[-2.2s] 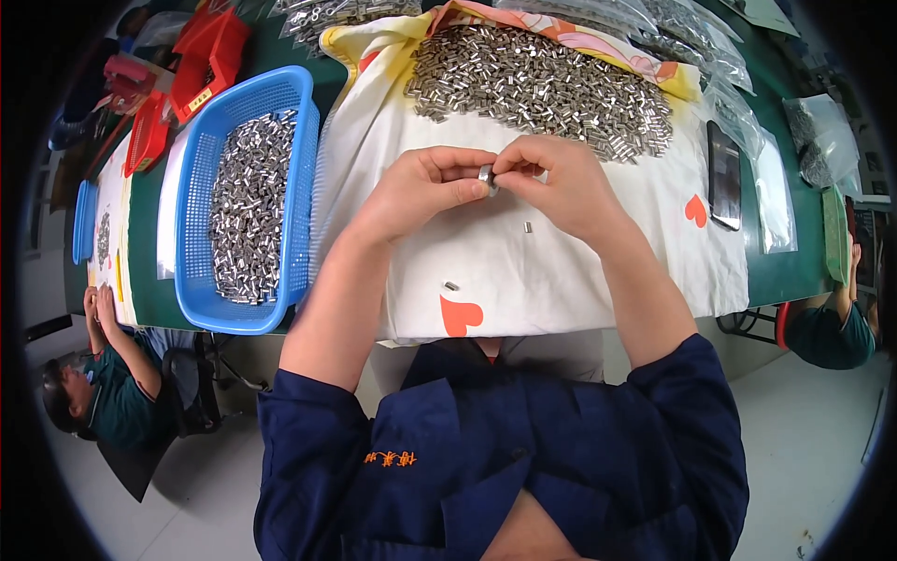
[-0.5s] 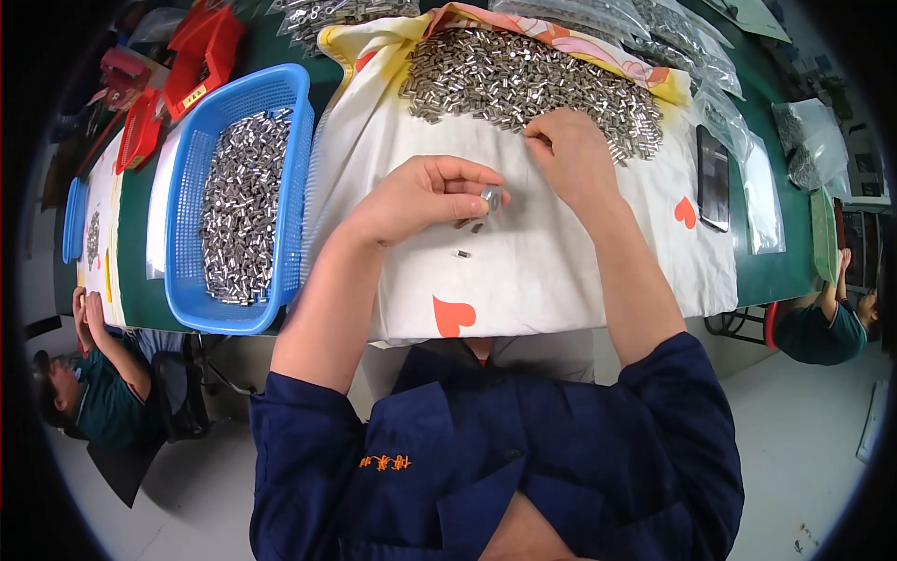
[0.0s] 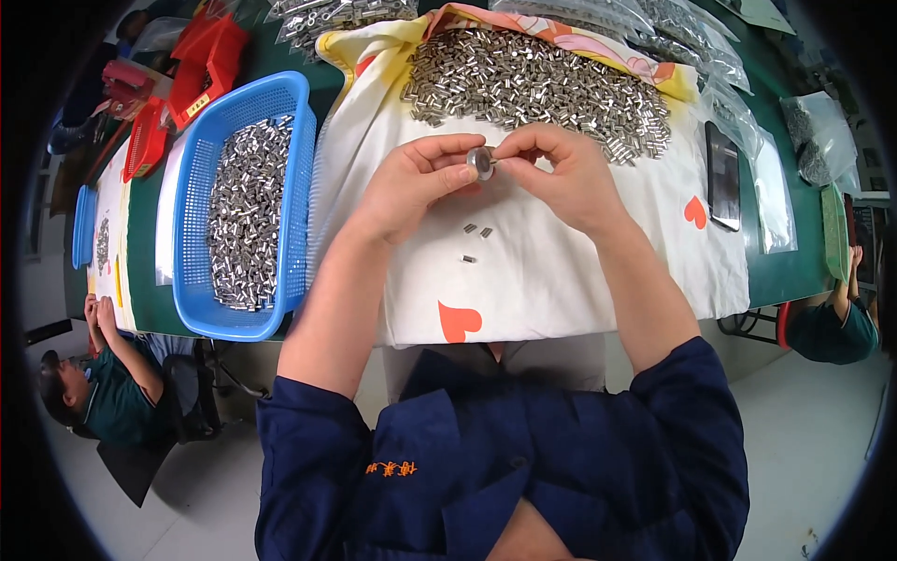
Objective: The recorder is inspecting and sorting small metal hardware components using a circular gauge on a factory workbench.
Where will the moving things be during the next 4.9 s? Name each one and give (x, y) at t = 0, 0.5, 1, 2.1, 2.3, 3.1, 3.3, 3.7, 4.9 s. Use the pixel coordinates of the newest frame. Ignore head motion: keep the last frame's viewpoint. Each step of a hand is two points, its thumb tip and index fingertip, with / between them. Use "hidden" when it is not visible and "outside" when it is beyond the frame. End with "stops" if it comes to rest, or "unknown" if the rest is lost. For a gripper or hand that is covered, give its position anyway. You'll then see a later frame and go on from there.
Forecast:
round metal ring gauge: (481, 164) (477, 170) (493, 191) (482, 169) (484, 169) (492, 174) (490, 169) (474, 152) (480, 169)
small metal sleeve: hidden hidden hidden (489, 167) (479, 179) (440, 230) stops
left hand: (470, 168)/(479, 141) (473, 181)/(480, 152) (486, 204)/(499, 176) (475, 173)/(481, 148) (478, 175)/(482, 150) (482, 180)/(492, 156) (478, 172)/(490, 148) (460, 153)/(471, 130) (477, 178)/(481, 151)
right hand: (507, 164)/(499, 153) (499, 173)/(500, 167) (532, 139)/(533, 131) (501, 171)/(497, 161) (501, 170)/(497, 159) (521, 136)/(517, 125) (515, 142)/(516, 135) (507, 160)/(494, 148) (500, 171)/(496, 165)

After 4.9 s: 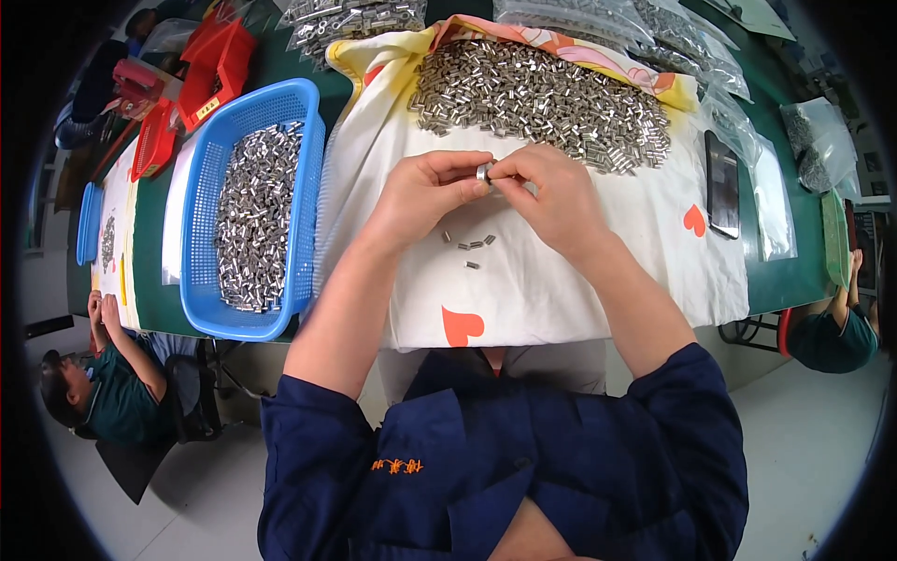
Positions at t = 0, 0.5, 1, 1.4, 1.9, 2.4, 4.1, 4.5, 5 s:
round metal ring gauge: (485, 177) (491, 195) (497, 194) (490, 180) (486, 176) (488, 190) (494, 184) (496, 187) (486, 174)
left hand: (482, 185)/(486, 160) (485, 204)/(495, 179) (489, 207)/(502, 179) (484, 190)/(490, 163) (484, 187)/(486, 160) (484, 199)/(490, 174) (489, 196)/(496, 172) (490, 197)/(498, 172) (482, 178)/(486, 157)
right hand: (505, 179)/(501, 174) (519, 172)/(523, 165) (533, 147)/(535, 145) (523, 159)/(525, 155) (506, 183)/(506, 178) (509, 188)/(509, 180) (512, 158)/(509, 142) (512, 146)/(509, 140) (516, 158)/(513, 152)

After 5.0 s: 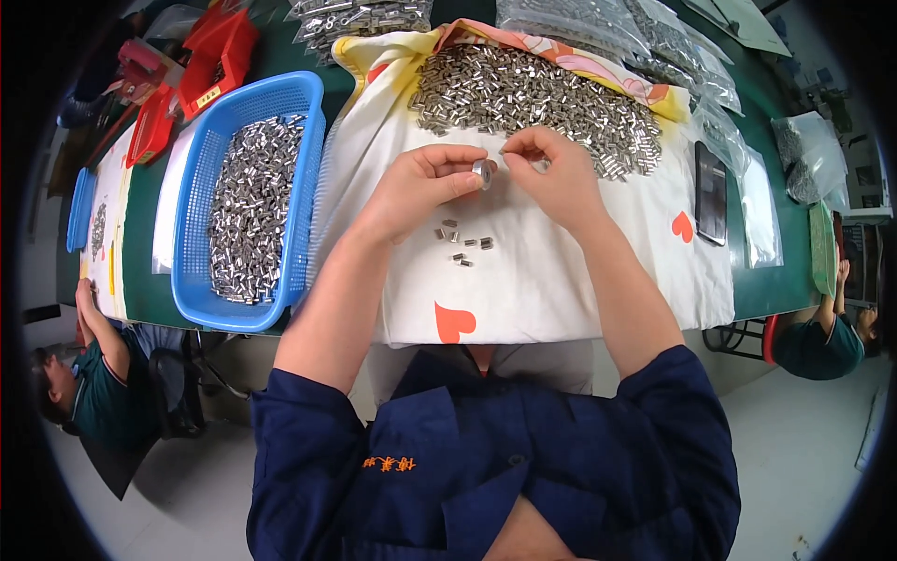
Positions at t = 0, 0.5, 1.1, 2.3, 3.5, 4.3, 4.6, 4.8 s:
round metal ring gauge: (482, 174) (482, 172) (480, 174) (492, 201) (485, 189) (485, 181) (480, 179) (477, 175)
small metal sleeve: hidden hidden hidden hidden hidden (502, 172) (486, 181) (483, 176)
left hand: (478, 177)/(483, 158) (479, 180)/(481, 158) (477, 183)/(479, 159) (482, 211)/(496, 185) (480, 200)/(487, 176) (477, 185)/(485, 163) (472, 183)/(480, 162) (472, 181)/(477, 158)
right hand: (512, 160)/(510, 154) (502, 180)/(501, 172) (500, 181)/(501, 179) (546, 156)/(540, 152) (539, 154)/(538, 143) (512, 177)/(509, 172) (501, 184)/(497, 177) (499, 181)/(498, 175)

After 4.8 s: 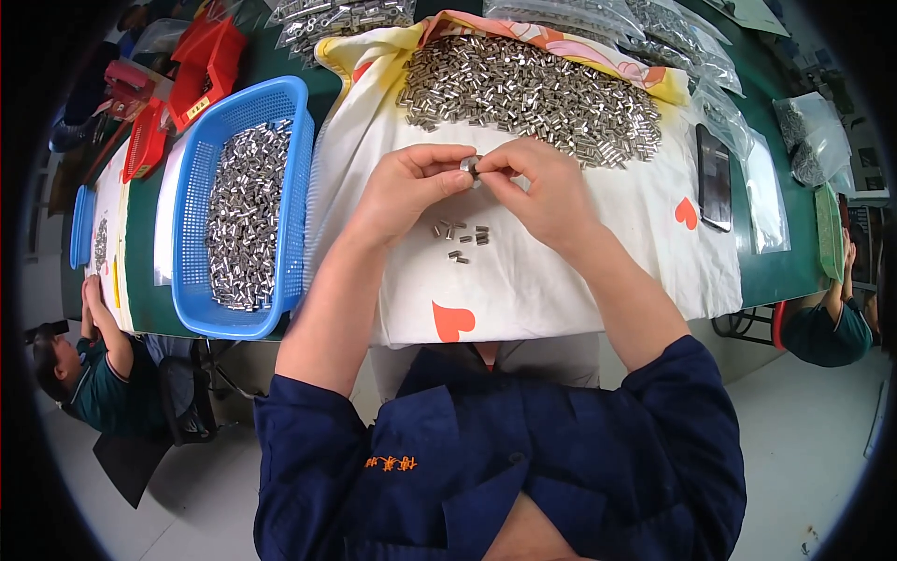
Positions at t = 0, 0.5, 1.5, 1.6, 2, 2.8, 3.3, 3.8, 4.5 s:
round metal ring gauge: (469, 170) (477, 191) (476, 175) (479, 174) (479, 188) (475, 172) (476, 172) (481, 189) (477, 173)
left hand: (465, 176)/(470, 152) (469, 199)/(479, 175) (470, 180)/(475, 157) (475, 184)/(477, 160) (473, 197)/(481, 173) (468, 176)/(473, 154) (472, 180)/(477, 156) (476, 196)/(484, 173) (471, 178)/(476, 155)
right hand: (491, 175)/(491, 169) (500, 178)/(497, 166) (500, 182)/(498, 174) (499, 180)/(498, 177) (498, 189)/(495, 179) (506, 167)/(500, 160) (492, 176)/(491, 167) (547, 158)/(549, 145) (502, 168)/(499, 161)

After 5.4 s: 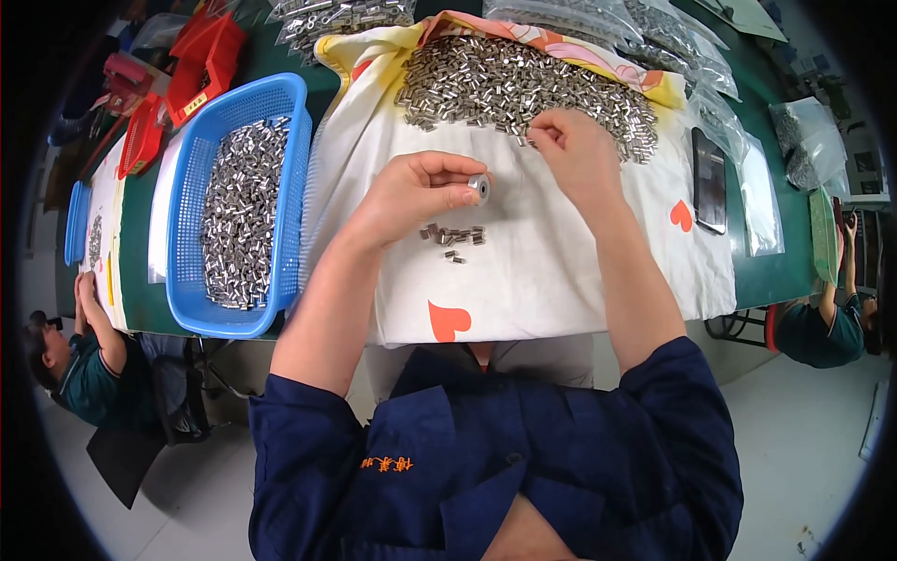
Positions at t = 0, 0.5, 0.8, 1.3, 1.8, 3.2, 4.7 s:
left hand: (474, 196)/(481, 171) (467, 179)/(472, 155) (467, 176)/(472, 155) (467, 179)/(470, 159) (470, 200)/(480, 176) (469, 187)/(472, 165) (470, 193)/(473, 171)
right hand: (532, 136)/(534, 133) (517, 155)/(516, 152) (496, 178)/(493, 170) (493, 180)/(491, 171) (552, 149)/(552, 147) (496, 186)/(494, 177) (493, 190)/(492, 177)

